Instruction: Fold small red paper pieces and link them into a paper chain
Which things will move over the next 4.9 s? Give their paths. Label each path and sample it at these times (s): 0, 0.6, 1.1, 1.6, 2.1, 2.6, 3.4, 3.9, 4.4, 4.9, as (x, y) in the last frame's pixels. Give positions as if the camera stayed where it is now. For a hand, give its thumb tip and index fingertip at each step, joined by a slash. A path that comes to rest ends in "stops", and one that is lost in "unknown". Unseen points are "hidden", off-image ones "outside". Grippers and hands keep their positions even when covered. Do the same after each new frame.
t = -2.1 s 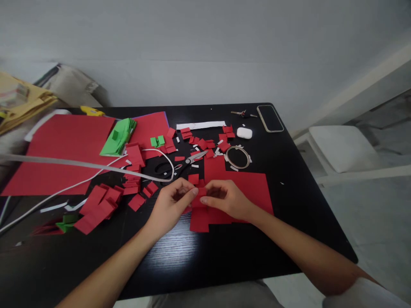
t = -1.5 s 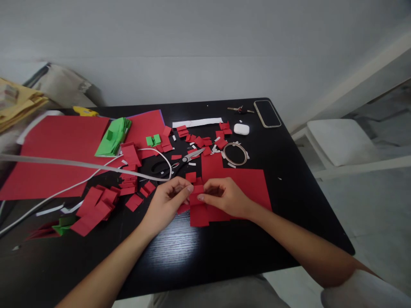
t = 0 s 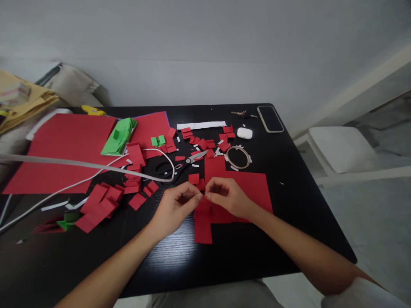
folded red paper strips: (203, 216) (201, 212) (208, 221) (208, 221) (208, 221) (208, 210) (203, 206) (207, 204) stops
left hand: (203, 194)/(200, 201) (201, 192)/(198, 198) (203, 200)/(200, 205) (202, 200)/(200, 205) (200, 202)/(200, 206) (193, 193)/(192, 197) (196, 195)/(205, 186) (197, 196)/(205, 188) (197, 193)/(203, 189) (197, 199)/(204, 190)
right hand: (205, 197)/(207, 197) (207, 193)/(209, 193) (204, 202)/(206, 202) (204, 202)/(206, 203) (204, 203)/(205, 203) (207, 191)/(209, 193) (205, 187)/(206, 189) (206, 188)/(207, 190) stops

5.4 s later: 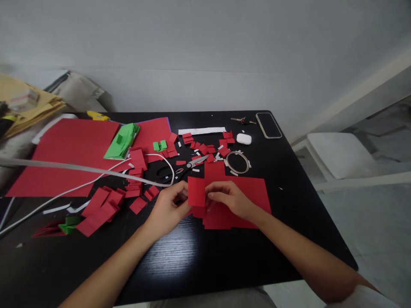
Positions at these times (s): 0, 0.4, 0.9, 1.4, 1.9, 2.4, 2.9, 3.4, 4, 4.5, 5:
folded red paper strips: (197, 197) (198, 189) (201, 189) (202, 189) (202, 190) (202, 192) (202, 193) (200, 204) (197, 209) stops
left hand: (197, 199)/(195, 200) (197, 192)/(187, 187) (198, 198)/(198, 192) (199, 197)/(201, 192) (198, 196)/(201, 193) (198, 195)/(200, 193) (200, 199)/(199, 193) (200, 199)/(200, 197) stops
right hand: (205, 195)/(202, 196) (204, 196)/(210, 190) (204, 198)/(204, 191) (205, 197)/(204, 191) (205, 196)/(203, 191) (205, 196)/(204, 195) (206, 195)/(209, 193) (206, 200)/(207, 197) (204, 200)/(206, 202) stops

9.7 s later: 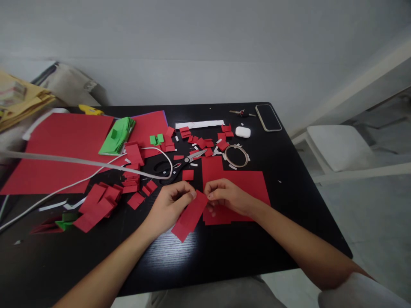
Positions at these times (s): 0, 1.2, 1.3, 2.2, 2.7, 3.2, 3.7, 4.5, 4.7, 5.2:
right hand: (209, 199)/(210, 201) (209, 196)/(211, 198) (209, 197)/(211, 198) (209, 194)/(208, 196) (208, 198)/(210, 201) (203, 202)/(205, 200) (202, 202)/(204, 197) (202, 201)/(204, 197) (203, 200)/(204, 198) (203, 195)/(201, 192)

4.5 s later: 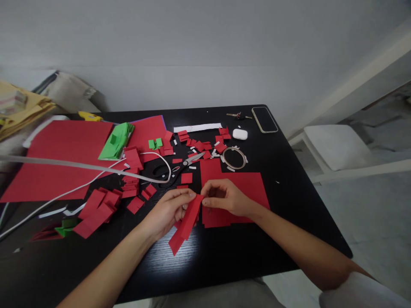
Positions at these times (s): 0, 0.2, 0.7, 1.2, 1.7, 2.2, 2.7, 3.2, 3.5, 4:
folded red paper strips: (188, 222) (187, 220) (192, 214) (204, 216) (204, 212) (203, 212) (202, 218) (206, 218) (205, 214) (199, 212)
right hand: (201, 204)/(203, 200) (201, 202)/(202, 200) (201, 198)/(200, 194) (203, 196)/(200, 192) (204, 190)/(200, 191) (205, 196)/(201, 192) (204, 195)/(200, 193) (204, 195)/(199, 195) (205, 193)/(199, 195) (202, 189)/(203, 195)

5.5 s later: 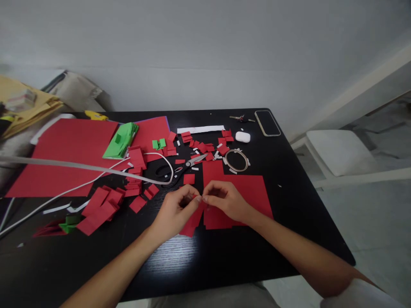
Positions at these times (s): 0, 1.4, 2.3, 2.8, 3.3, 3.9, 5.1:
folded red paper strips: (193, 217) (200, 218) (201, 214) (201, 211) (193, 210) (194, 208) (200, 205)
left hand: (202, 197)/(200, 202) (200, 196)/(197, 205) (201, 197)/(198, 199) (202, 195)/(198, 200) (199, 195)/(198, 193) (199, 194)/(199, 196) (195, 189)/(196, 187)
right hand: (202, 198)/(204, 200) (201, 202)/(206, 202) (204, 192)/(207, 197) (203, 198)/(204, 188) (200, 196)/(199, 192) (200, 198)/(199, 199) (204, 188)/(203, 186)

